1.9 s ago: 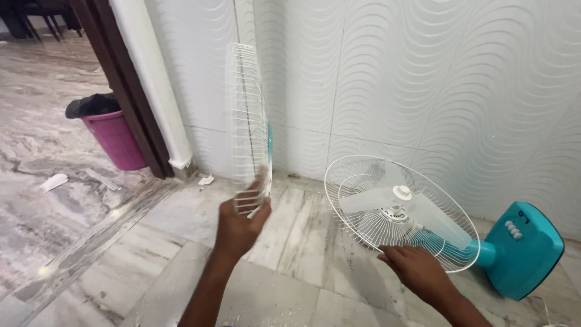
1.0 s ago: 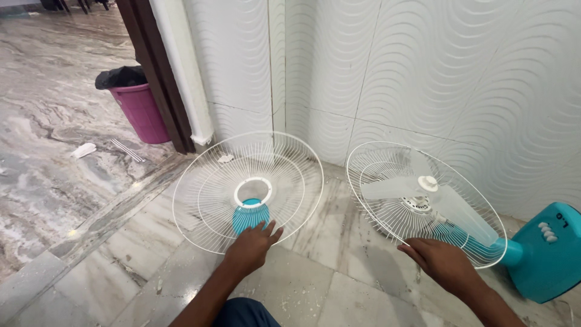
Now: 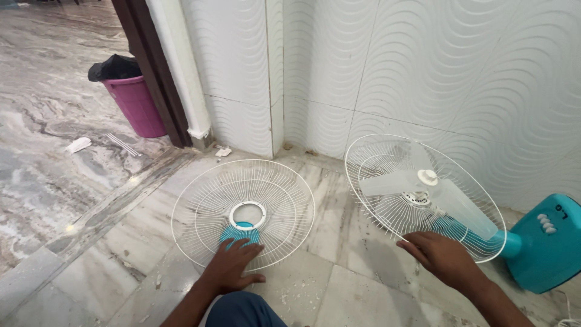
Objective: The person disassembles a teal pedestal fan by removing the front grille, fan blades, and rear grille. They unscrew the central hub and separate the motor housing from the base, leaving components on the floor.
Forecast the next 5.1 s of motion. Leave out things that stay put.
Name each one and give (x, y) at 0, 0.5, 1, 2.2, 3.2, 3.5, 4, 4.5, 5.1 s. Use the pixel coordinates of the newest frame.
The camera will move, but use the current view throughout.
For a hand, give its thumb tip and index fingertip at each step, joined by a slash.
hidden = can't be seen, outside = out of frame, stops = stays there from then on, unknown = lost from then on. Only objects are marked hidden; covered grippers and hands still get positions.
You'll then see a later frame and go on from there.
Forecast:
white wire front grille with teal cap: (246, 214) (248, 214) (248, 211) (270, 172) (264, 198) (262, 202) (257, 203) (259, 205) (257, 209)
left hand: (264, 279)/(263, 245) (212, 227)/(186, 217) (197, 241)/(197, 241) (271, 196)/(271, 182) (238, 202)/(253, 199) (236, 202)/(252, 199) (232, 206)/(249, 202) (219, 219)/(240, 210) (179, 240)/(210, 233)
right hand: (404, 247)/(405, 240) (402, 243)/(406, 228) (327, 238)/(324, 214) (298, 220)/(292, 208) (284, 253)/(273, 238) (282, 255)/(270, 237) (277, 258)/(265, 241) (271, 259)/(261, 245) (273, 267)/(266, 261)

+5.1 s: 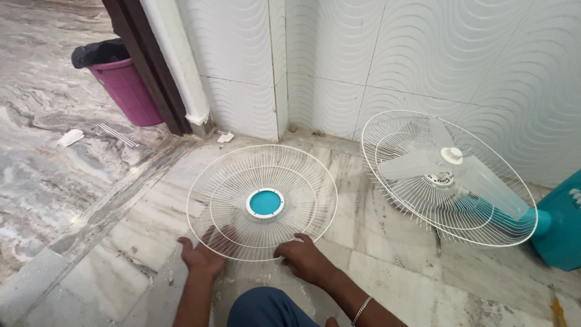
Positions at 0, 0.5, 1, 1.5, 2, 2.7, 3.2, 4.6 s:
white wire front grille with teal cap: (264, 203) (265, 201) (263, 192) (265, 198) (273, 196) (291, 194) stops
teal fan body with rear grille: (478, 201) (478, 201) (478, 201) (478, 201) (478, 201) (478, 201) (486, 202) (480, 227)
yellow-handled screwdriver: (558, 310) (558, 310) (558, 310) (558, 310) (558, 310) (558, 310) (558, 310) outside
left hand: (182, 239)/(214, 229) (216, 214)/(205, 204) (278, 220)/(272, 201) (327, 217)/(312, 196) (327, 231)/(327, 211) (405, 163)/(368, 152) (409, 175)/(380, 152) (382, 216)/(353, 189)
right hand: (285, 265)/(277, 259) (288, 261)/(282, 247) (298, 251)/(298, 229) (404, 246)/(407, 221) (576, 272)/outside outside outside outside

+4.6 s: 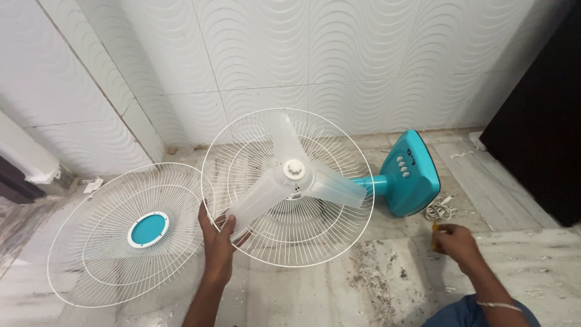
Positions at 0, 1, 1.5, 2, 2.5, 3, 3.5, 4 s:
teal fan body with rear grille: (329, 189) (332, 193) (334, 190) (331, 191) (332, 192) (343, 203) (341, 204) (345, 201)
translucent three-blade propeller: (293, 175) (293, 175) (293, 175) (293, 175) (293, 175) (293, 175) (293, 175) (308, 179)
yellow-handled screwdriver: (436, 236) (445, 211) (453, 220) (405, 251) (401, 253) stops
left hand: (232, 217)/(203, 202) (215, 213)/(212, 213) (219, 207)/(210, 212) (223, 230)/(213, 206) (225, 231)/(217, 205) (230, 234)/(225, 207) (232, 220)/(213, 201) (293, 203)/(290, 182)
right hand: (435, 232)/(435, 228) (430, 203)/(443, 194) (440, 213)/(451, 215) (403, 248)/(405, 244) (420, 204)/(463, 182) (433, 214)/(454, 203) (414, 215)/(441, 192) (382, 221)/(403, 196)

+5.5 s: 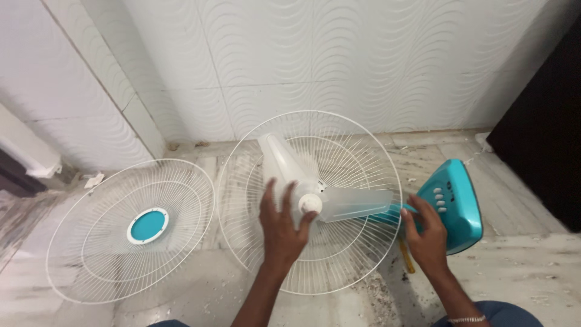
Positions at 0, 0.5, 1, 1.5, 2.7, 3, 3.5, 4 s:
left hand: (312, 212)/(289, 186) (314, 212)/(309, 191) (317, 213)/(306, 193) (315, 213)/(302, 197) (322, 211)/(308, 199) (320, 211)/(309, 197) (315, 210)/(311, 197) (324, 207)/(307, 198)

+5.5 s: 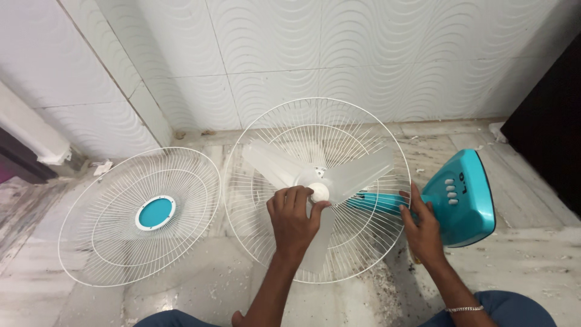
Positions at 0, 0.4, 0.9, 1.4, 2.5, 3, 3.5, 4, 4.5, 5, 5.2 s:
left hand: (330, 202)/(312, 193) (315, 204)/(319, 189) (327, 203)/(312, 182) (311, 201)/(310, 187) (327, 205)/(315, 183) (330, 202)/(313, 189) (318, 204)/(321, 184) (328, 203)/(311, 189) (318, 206)/(311, 181) (325, 201)/(317, 189) (312, 207)/(324, 190)

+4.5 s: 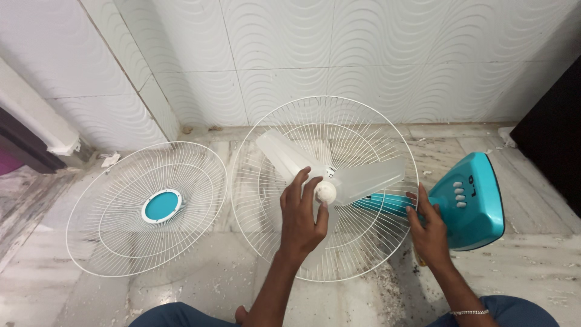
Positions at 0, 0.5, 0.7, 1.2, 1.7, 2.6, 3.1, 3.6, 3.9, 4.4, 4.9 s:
left hand: (325, 205)/(318, 180) (332, 200)/(325, 188) (318, 206)/(331, 189) (335, 200)/(321, 183) (315, 209)/(331, 190) (320, 202)/(321, 179) (337, 203)/(316, 181) (317, 201)/(314, 180) (337, 205)/(312, 175) (321, 203)/(313, 180) (338, 204)/(323, 190)

